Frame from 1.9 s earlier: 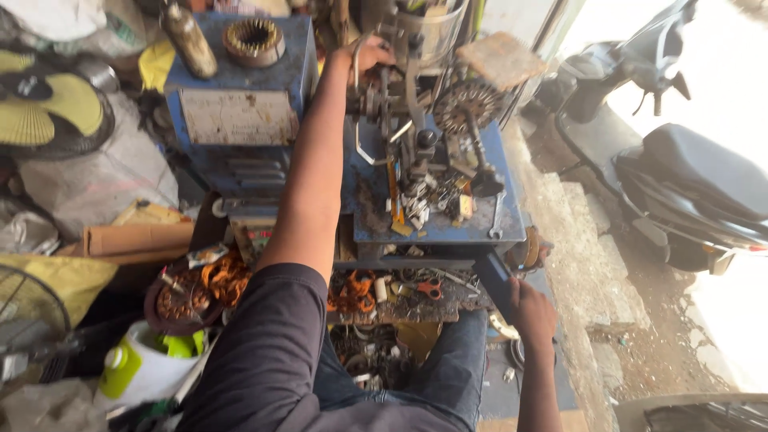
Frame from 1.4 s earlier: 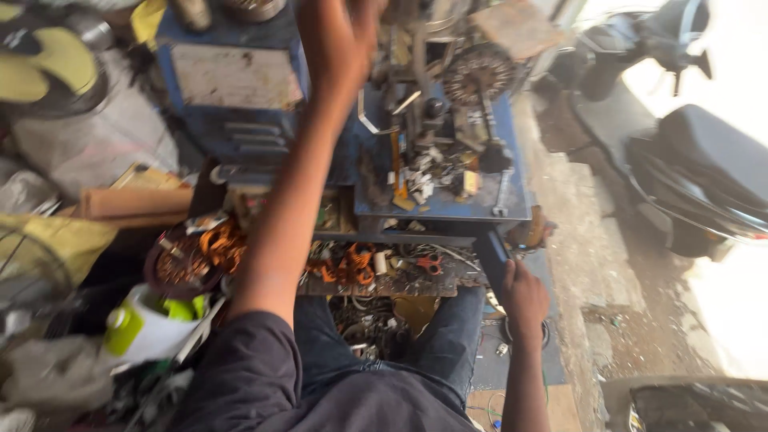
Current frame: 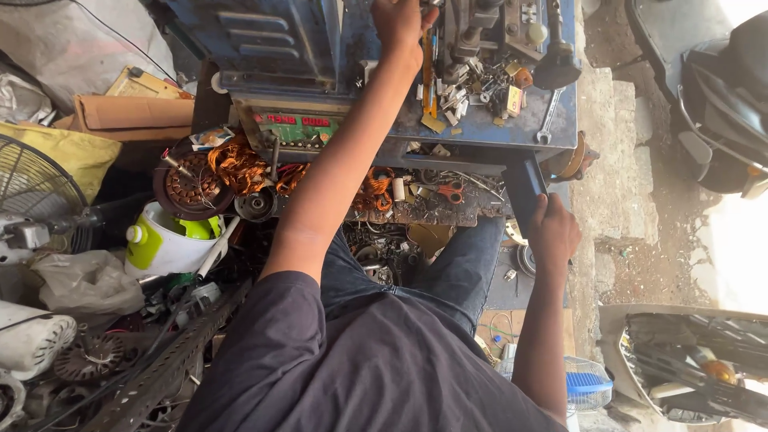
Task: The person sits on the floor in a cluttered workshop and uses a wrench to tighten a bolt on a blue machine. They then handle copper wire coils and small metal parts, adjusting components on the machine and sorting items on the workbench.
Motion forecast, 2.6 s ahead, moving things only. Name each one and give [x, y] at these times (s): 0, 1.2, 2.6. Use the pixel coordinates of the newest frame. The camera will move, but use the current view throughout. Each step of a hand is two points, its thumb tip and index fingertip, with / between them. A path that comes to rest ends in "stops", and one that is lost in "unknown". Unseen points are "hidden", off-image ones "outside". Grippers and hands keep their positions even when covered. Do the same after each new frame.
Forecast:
left hand: outside outside [384, 90]/[385, 88]

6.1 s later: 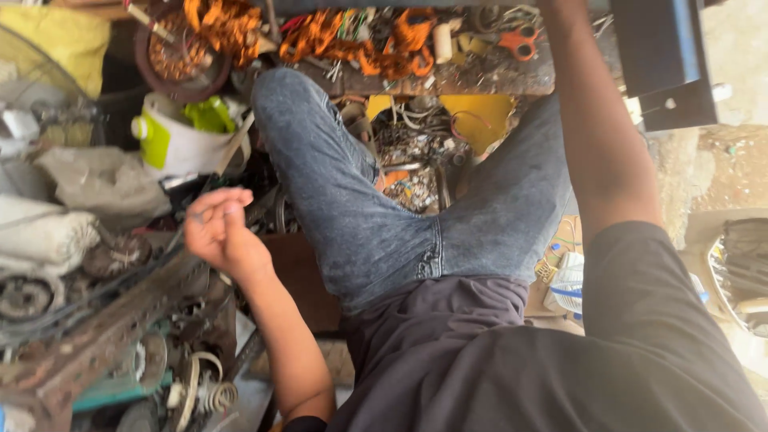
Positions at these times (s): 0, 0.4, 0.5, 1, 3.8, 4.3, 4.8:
left hand: [236, 199]/[227, 192] [356, 99]/[357, 89] [374, 94]/[374, 86] [383, 117]/[384, 105] [205, 97]/[195, 73] [233, 101]/[220, 78] [283, 106]/[279, 79]

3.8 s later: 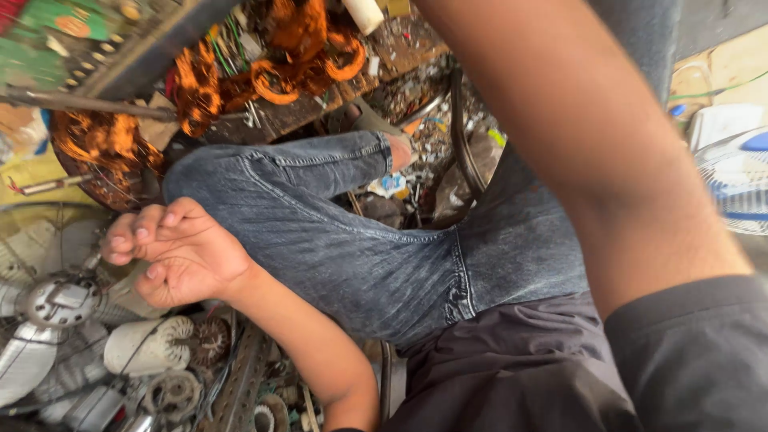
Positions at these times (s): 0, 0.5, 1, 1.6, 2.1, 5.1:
grey metal winding former: hidden hidden hidden [401, 126] [376, 138] [447, 6]
left hand: [163, 266]/[131, 265] [188, 252]/[157, 246] [232, 233]/[202, 220] [407, 145]/[414, 107] [382, 135]/[399, 134] unknown

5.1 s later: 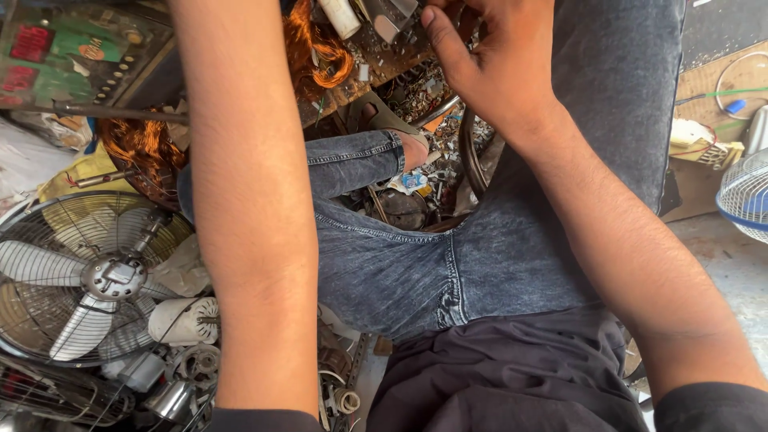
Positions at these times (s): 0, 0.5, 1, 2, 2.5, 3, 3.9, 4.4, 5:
right hand: [438, 14]/[437, 14] outside [450, 0]/[455, 7] outside unknown

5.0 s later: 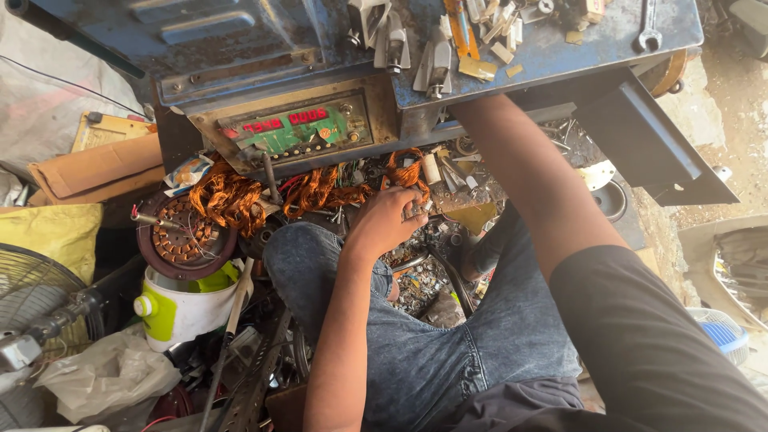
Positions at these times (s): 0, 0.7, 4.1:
right hand: [408, 39]/[409, 24] [488, 94]/[488, 78] [487, 218]/[483, 212]

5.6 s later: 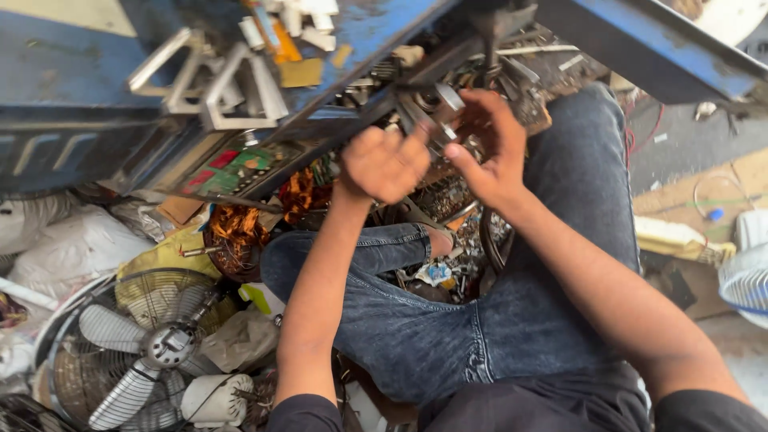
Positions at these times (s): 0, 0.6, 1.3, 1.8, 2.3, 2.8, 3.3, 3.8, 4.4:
triangular metal winding former: [162, 66] [162, 66] [162, 66] [162, 66] [162, 66] [162, 66] [162, 66] [162, 66] [316, 178]
grey metal winding former: [427, 133] [427, 133] [427, 133] [427, 133] [492, 105] hidden hidden hidden hidden
curved metal winding former: [428, 112] [448, 134] [235, 113] stops
left hand: [424, 143]/[416, 144] [384, 175]/[384, 171] [320, 184]/[313, 177] [422, 190]/[411, 166] [488, 168]/[474, 126] [474, 179]/[468, 156] [495, 42]/outside [235, 135]/[199, 145] [340, 180]/[314, 185]
right hand: [446, 150]/[454, 114] [457, 154]/[465, 138] [375, 95]/[375, 72] [526, 99]/[538, 77] [481, 115]/[489, 106] [427, 104]/[398, 80] [555, 191]/[543, 180] [406, 169]/[390, 167] [547, 175]/[544, 161]

